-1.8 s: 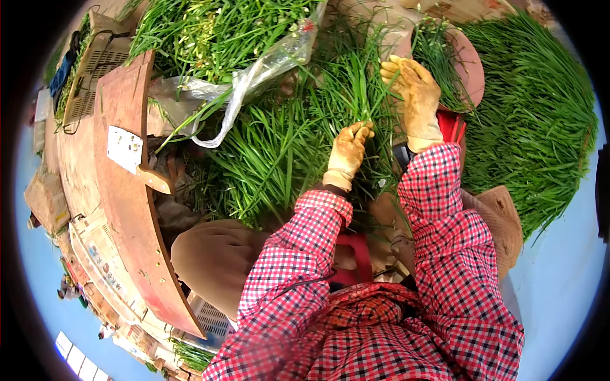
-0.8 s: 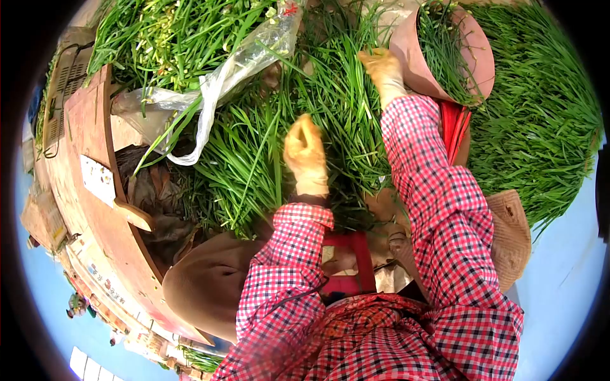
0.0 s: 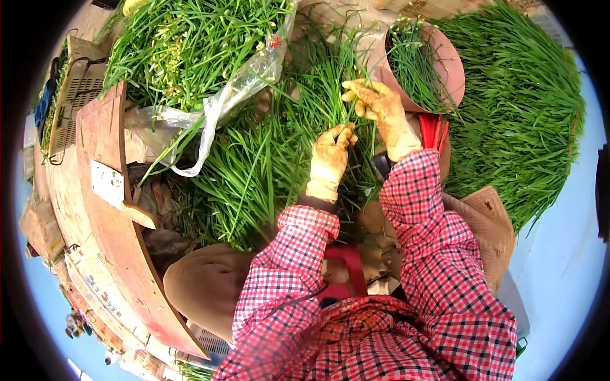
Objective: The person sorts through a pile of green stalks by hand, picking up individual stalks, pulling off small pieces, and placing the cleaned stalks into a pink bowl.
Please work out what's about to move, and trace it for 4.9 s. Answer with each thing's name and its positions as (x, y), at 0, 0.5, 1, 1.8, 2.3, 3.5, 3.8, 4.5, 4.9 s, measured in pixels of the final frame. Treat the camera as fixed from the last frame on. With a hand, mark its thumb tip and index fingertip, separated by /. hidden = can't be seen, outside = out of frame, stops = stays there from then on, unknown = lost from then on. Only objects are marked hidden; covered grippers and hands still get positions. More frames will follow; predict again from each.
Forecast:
green chive stalk: (347, 116) (344, 123) (281, 123) hidden hidden hidden hidden hidden hidden
long green chive leaf: hidden hidden hidden (312, 101) (277, 133) hidden hidden hidden hidden
bunch of green chives: hidden hidden hidden hidden hidden (349, 99) (330, 100) (333, 101) (338, 101)
left hand: (348, 129)/(352, 128) (353, 135)/(357, 136) (305, 132)/(288, 124) (322, 108)/(327, 104) (274, 123)/(282, 120) (326, 130)/(310, 125) (346, 113)/(332, 111) (345, 119)/(338, 119) (342, 117)/(335, 116)
right hand: (359, 86)/(348, 87) (339, 113)/(341, 112) (426, 64)/(435, 61) (337, 95)/(335, 94) (355, 91)/(348, 89) (344, 131)/(345, 124) (334, 140)/(334, 130) (336, 80)/(338, 81) (352, 87)/(359, 78)

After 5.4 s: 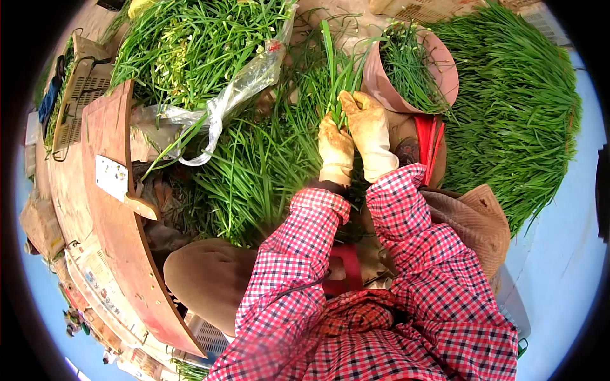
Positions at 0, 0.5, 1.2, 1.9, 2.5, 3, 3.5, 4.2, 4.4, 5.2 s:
bunch of green chives: (337, 99) (333, 98) (351, 104) (327, 109) (327, 114) (322, 117) stops
thin chive flower stem: hidden (366, 95) (381, 106) (416, 74) hidden hidden hidden hidden hidden hidden
left hand: (342, 128)/(332, 113) (324, 118)/(333, 110) (359, 141)/(355, 130) (334, 127)/(340, 128) (335, 128)/(345, 129) (329, 130)/(332, 128) (330, 127)/(332, 125) (330, 127)/(337, 126) stops
right hand: (343, 98)/(348, 99) (352, 107)/(343, 103) (350, 126)/(357, 124) (424, 86)/(432, 92) (353, 76)/(342, 79) (352, 80)/(343, 82) (357, 87)/(350, 85) (356, 87)/(349, 89) (370, 84)/(356, 84) (391, 76)/(378, 83)

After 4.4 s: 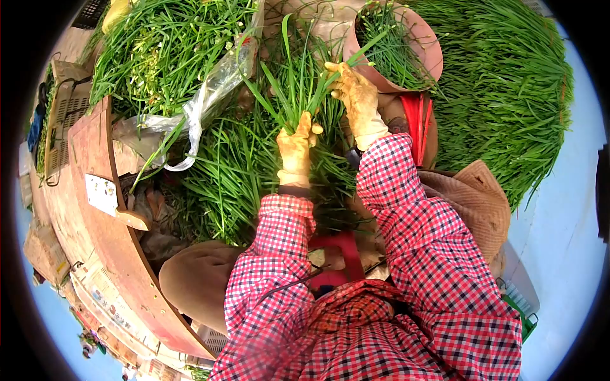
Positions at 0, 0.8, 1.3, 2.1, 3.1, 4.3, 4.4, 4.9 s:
bunch of green chives: (297, 107) (297, 109) (299, 114) (310, 110) (300, 118) (295, 119) (300, 117) (291, 122)
thin chive flower stem: hidden (339, 87) (344, 83) (364, 97) hidden hidden hidden hidden
left hand: (307, 115)/(315, 114) (308, 116)/(316, 116) (318, 125)/(321, 120) (324, 123)/(332, 126) (313, 137)/(325, 134) (311, 132)/(321, 134) (314, 134)/(319, 131) (303, 137)/(315, 144)
right hand: (346, 66)/(332, 68) (367, 55)/(356, 64) (370, 41)/(360, 48) (412, 59)/(390, 61) (311, 59)/(310, 62) (307, 84)/(305, 94) (309, 98)/(312, 101) (398, 48)/(401, 44)

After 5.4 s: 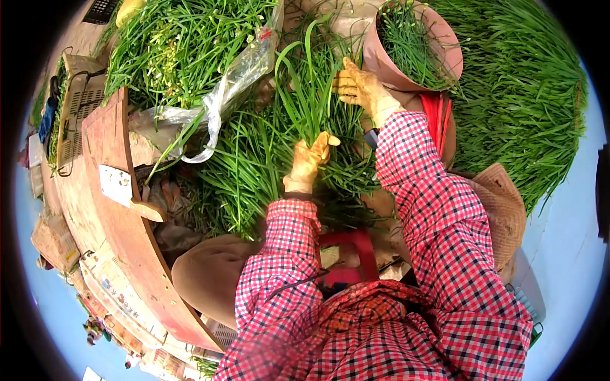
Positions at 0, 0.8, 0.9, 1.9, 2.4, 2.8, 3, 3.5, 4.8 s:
bunch of green chives: (310, 119) (298, 123) (302, 121) (274, 180) (272, 177) (271, 179) (272, 179) hidden hidden
left hand: (317, 136)/(336, 143) (312, 127)/(324, 130) (312, 128)/(323, 131) (258, 161)/(267, 165) (254, 151)/(263, 149) (256, 157)/(251, 174) (251, 155)/(242, 176) (305, 128)/(302, 127) (302, 161)/(307, 154)
right hand: (346, 60)/(335, 77) (380, 60)/(359, 63) (380, 59)/(358, 62) (471, 36)/(476, 31) (369, 102)/(376, 93) (376, 98)/(384, 93) (367, 111)/(376, 98) (335, 99)/(365, 90) (483, 195)/(489, 173)

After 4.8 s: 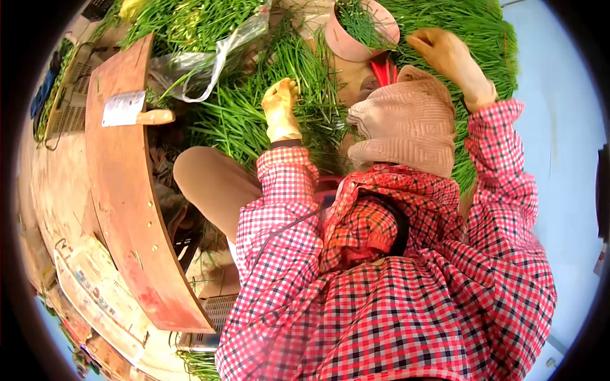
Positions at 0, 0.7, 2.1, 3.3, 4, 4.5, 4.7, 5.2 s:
handful of green chives: hidden hidden hidden hidden (306, 79) (291, 73) (281, 61) (284, 56)
left hand: (285, 80)/(288, 80) (283, 78)/(289, 80) (298, 79)/(305, 80) (246, 98)/(230, 98) (286, 84)/(284, 87) (293, 58)/(275, 61) (296, 61)/(290, 62) (303, 56)/(304, 56)
right hand: (411, 40)/(414, 37) (298, 79)/(307, 80) (300, 35)/(296, 39) (340, 25)/(345, 26) (313, 95)/(311, 93) (301, 98)/(303, 96) (304, 83)/(296, 83) (306, 88)/(305, 86)

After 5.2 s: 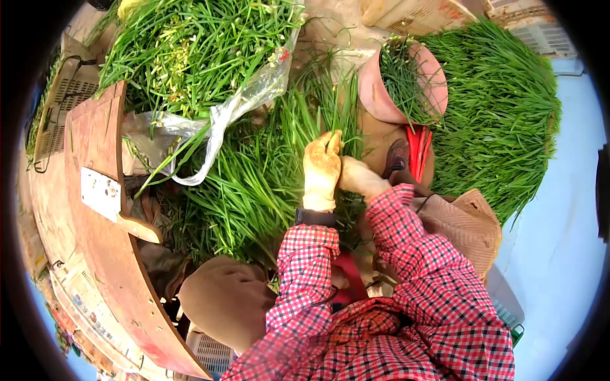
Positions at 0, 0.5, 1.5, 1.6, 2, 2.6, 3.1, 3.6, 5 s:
handful of green chives: (311, 124) (332, 123) (322, 141) (307, 137) hidden hidden hidden hidden hidden
small bunch of chive leaves: hidden hidden hidden hidden hidden (319, 140) (319, 133) (320, 130) (332, 133)
left hand: (336, 138)/(336, 134) (342, 142)/(348, 141) (344, 152)/(343, 150) (320, 145)/(325, 142) (274, 152)/(278, 151) (290, 151)/(298, 166) (335, 145)/(315, 131) (329, 138)/(330, 138) (321, 145)/(325, 143)
right hand: (331, 174)/(329, 166) (378, 63)/(360, 59) (429, 75)/(421, 68) (458, 66)/(451, 59) (348, 110)/(348, 105) (317, 159)/(323, 152) (320, 167)/(325, 163) (341, 135)/(341, 131) (351, 124)/(349, 123)

